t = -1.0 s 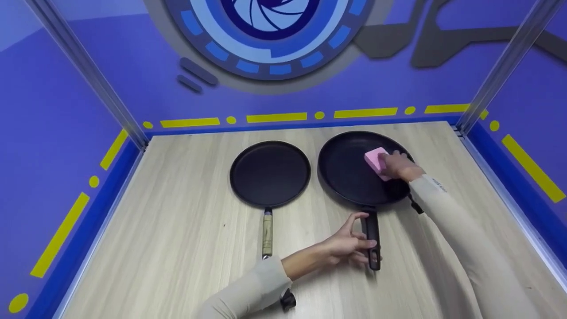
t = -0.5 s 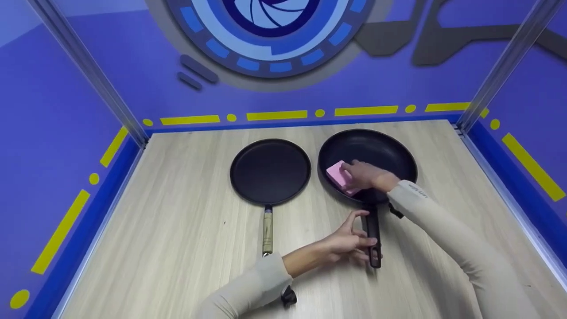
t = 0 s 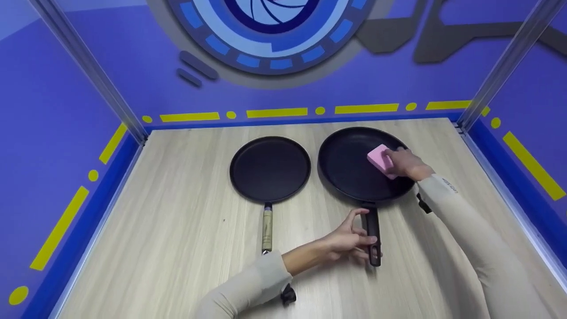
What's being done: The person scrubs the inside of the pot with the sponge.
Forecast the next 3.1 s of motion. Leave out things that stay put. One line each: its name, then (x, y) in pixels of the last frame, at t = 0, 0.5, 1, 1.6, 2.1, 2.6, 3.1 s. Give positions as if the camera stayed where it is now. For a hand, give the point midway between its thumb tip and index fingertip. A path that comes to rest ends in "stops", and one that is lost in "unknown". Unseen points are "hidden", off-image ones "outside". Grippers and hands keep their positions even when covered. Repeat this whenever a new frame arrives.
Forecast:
pink sponge: (350, 176) (360, 179) (343, 178) (380, 173) (384, 164) (397, 154) (421, 157)
left hand: (375, 229) (375, 229) (375, 228) (375, 228) (376, 228) (377, 228) (347, 209)

